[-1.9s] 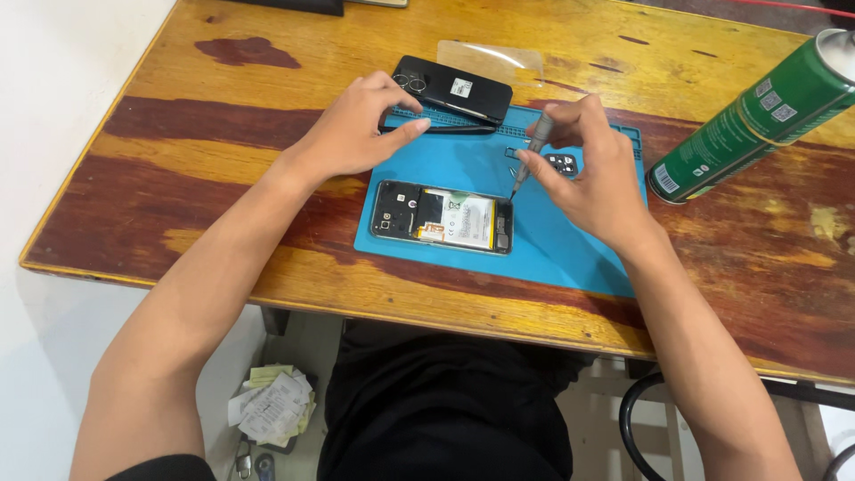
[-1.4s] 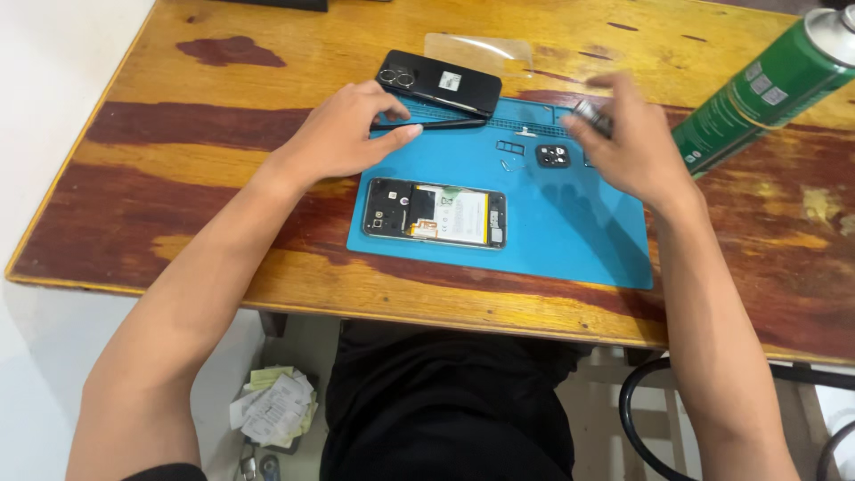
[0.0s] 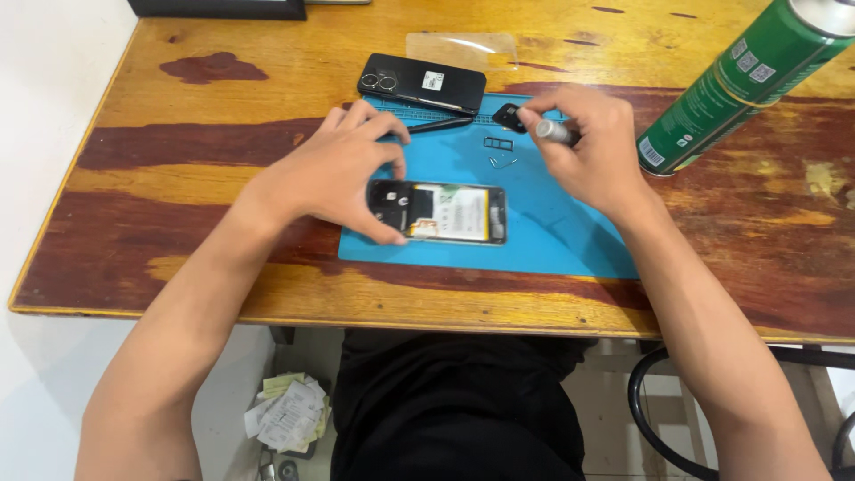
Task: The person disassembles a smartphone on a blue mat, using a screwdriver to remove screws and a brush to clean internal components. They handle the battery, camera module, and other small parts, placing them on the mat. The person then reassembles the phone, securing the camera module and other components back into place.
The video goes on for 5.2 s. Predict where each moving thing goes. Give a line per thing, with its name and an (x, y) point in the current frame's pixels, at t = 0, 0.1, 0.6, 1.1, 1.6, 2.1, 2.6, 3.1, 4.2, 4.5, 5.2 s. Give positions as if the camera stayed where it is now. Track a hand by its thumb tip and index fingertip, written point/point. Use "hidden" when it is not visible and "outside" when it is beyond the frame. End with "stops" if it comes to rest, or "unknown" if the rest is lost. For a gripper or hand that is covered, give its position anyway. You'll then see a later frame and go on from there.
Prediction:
silver precision screwdriver: (557, 132) (543, 138) (460, 215) (469, 210) (478, 179) (494, 166) (486, 181) (497, 183) (468, 210) (463, 213) (480, 198)
opened smartphone with silver frame: (437, 212) (453, 203) (468, 197) stops
square camera lens cover: (510, 118) (500, 124) (427, 203) (428, 209) (443, 171) (444, 173) (439, 173) (450, 155) (433, 205) stops
left hand: (397, 246)/(390, 183) (412, 237)/(401, 175) (431, 253)/(435, 161) (420, 235)/(410, 201) (428, 175)/(426, 172) (439, 205)/(439, 160) (437, 162)/(423, 181) (443, 165)/(444, 170) (405, 135)/(387, 139) (410, 162)/(400, 154) (416, 238)/(422, 200)
right hand: (526, 114)/(533, 114) (513, 126)/(525, 127) (454, 225)/(444, 207) (456, 225)/(443, 202) (468, 188)/(455, 171) (466, 168)/(457, 153) (460, 187)/(457, 168) (461, 180)/(465, 133) (441, 229)/(436, 199) (446, 229)/(431, 206) (471, 209)/(452, 196)

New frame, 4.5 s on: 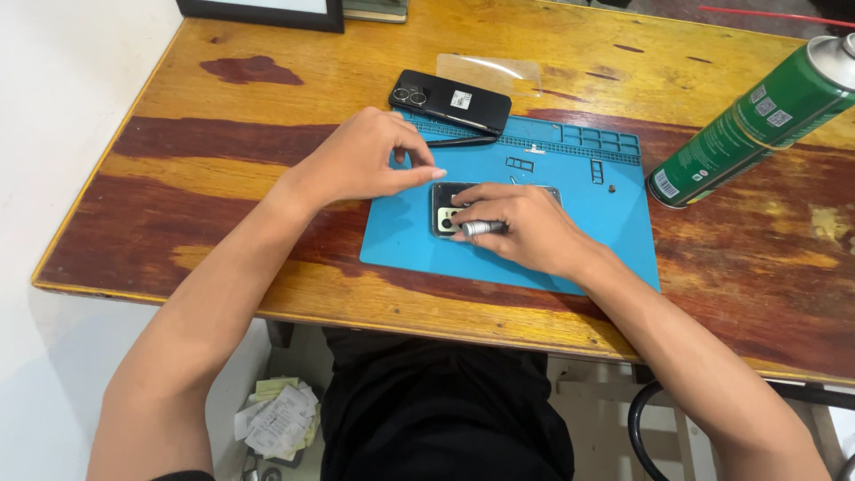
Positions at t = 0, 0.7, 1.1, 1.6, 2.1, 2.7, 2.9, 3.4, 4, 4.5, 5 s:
silver precision screwdriver: (484, 228) (505, 216) (501, 221) (532, 175) (597, 135) (571, 159) (572, 157) (584, 173) stops
black phone back cover with sticker: (450, 100) (450, 100) (450, 100) (450, 100) (450, 100) (450, 100) (450, 100) (450, 100) (485, 50) (477, 68) (477, 68)
clear plastic sheet: (489, 73) (489, 73) (489, 73) (489, 73) (489, 73) (489, 73) (489, 73) (489, 73) (520, 53) (509, 45) (516, 156)
black-handled brush: (438, 143) (438, 143) (438, 143) (438, 143) (438, 143) (438, 143) (438, 143) (414, 143) stops
left hand: (437, 177)/(426, 169) (438, 249)/(445, 213) (439, 262)/(446, 228) (450, 271)/(445, 228) (453, 270)/(459, 230) (427, 162)/(422, 120) (412, 151)/(414, 140) (401, 143)/(402, 138) (424, 160)/(413, 127) (443, 153)/(428, 89) (458, 157)/(465, 159)
right hand: (466, 243)/(453, 220) (491, 226)/(474, 212) (486, 231)/(471, 224) (511, 187)/(509, 167) (573, 140)/(584, 133) (555, 163)/(559, 147) (556, 160)/(561, 147) (563, 123)/(577, 100) (535, 97)/(547, 71) (544, 95)/(552, 91) (562, 109)/(550, 128)

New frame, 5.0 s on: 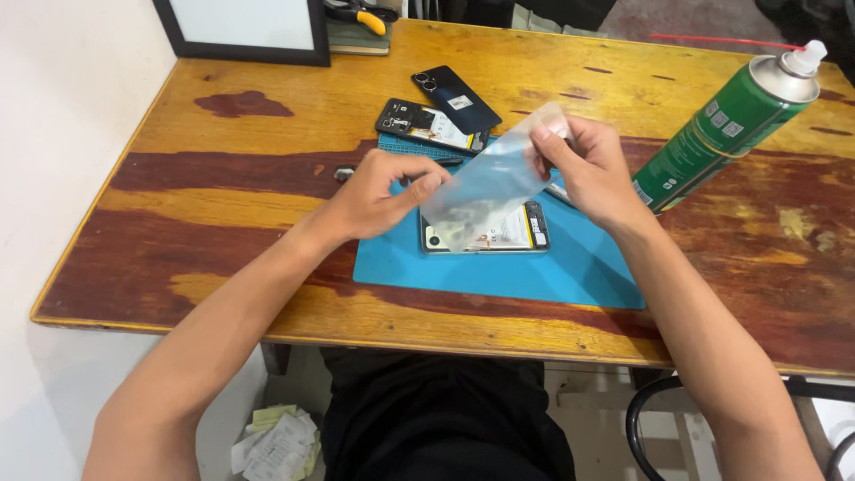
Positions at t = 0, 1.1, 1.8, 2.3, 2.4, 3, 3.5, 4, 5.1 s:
opened smartphone with silver frame: (484, 228) (484, 228) (485, 226) (441, 226) (422, 232) (421, 232) (392, 223) (373, 233) (373, 233)
square camera lens cover: (440, 238) (440, 238) (440, 238) (404, 233) (384, 238) (375, 239) (341, 243) (347, 262) (347, 262)
clear plastic sheet: (494, 178) (491, 175) (412, 123) (406, 133) (407, 134) (415, 134) (414, 134) (430, 134) (493, 208)
left hand: (442, 181)/(449, 182) (443, 176)/(444, 184) (335, 76)/(347, 95) (344, 81)/(355, 99) (345, 80)/(356, 98) (347, 79)/(356, 99) (347, 80)/(356, 100) (370, 95)/(375, 107) (411, 209)/(377, 154)
right hand: (537, 133)/(527, 150) (552, 125)/(526, 157) (504, 260)/(492, 189) (464, 264)/(461, 199) (442, 273)/(443, 207) (461, 275)/(452, 204) (435, 247)/(427, 192) (445, 203)/(465, 192) (495, 170)/(496, 171)

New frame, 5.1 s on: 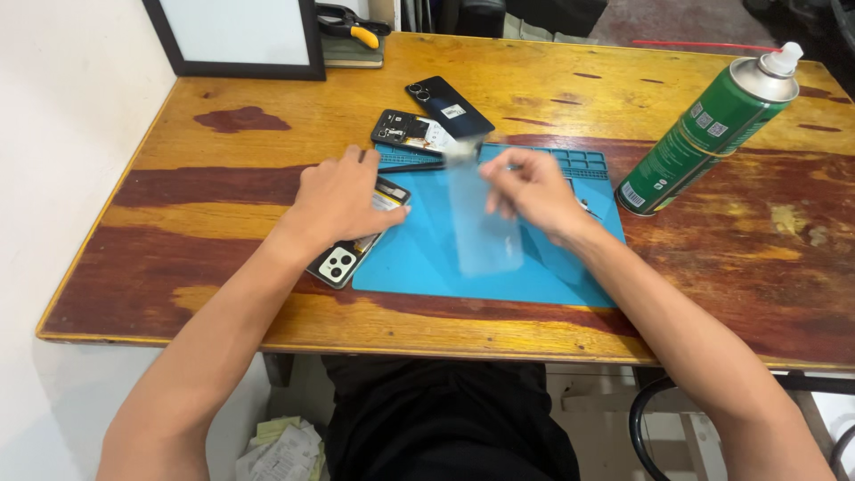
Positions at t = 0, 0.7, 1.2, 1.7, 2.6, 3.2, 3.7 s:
clear plastic sheet: (484, 210) (456, 257) (456, 257) (456, 257) (456, 257) (452, 247) (448, 242)
black-handled brush: (395, 168) (374, 166) (380, 163) (427, 154) (456, 169) stops
left hand: (403, 213)/(369, 161) (329, 163)/(320, 161) (340, 171)/(332, 161) (382, 149)/(382, 135) (418, 185)/(416, 156) (452, 287)/(466, 208) (444, 279)/(462, 231)
right hand: (484, 173)/(485, 174) (477, 194)/(489, 180) (478, 188)/(487, 185) (492, 178)/(495, 168) (491, 216)/(488, 206) (481, 239)/(479, 233) (476, 234)/(475, 226)

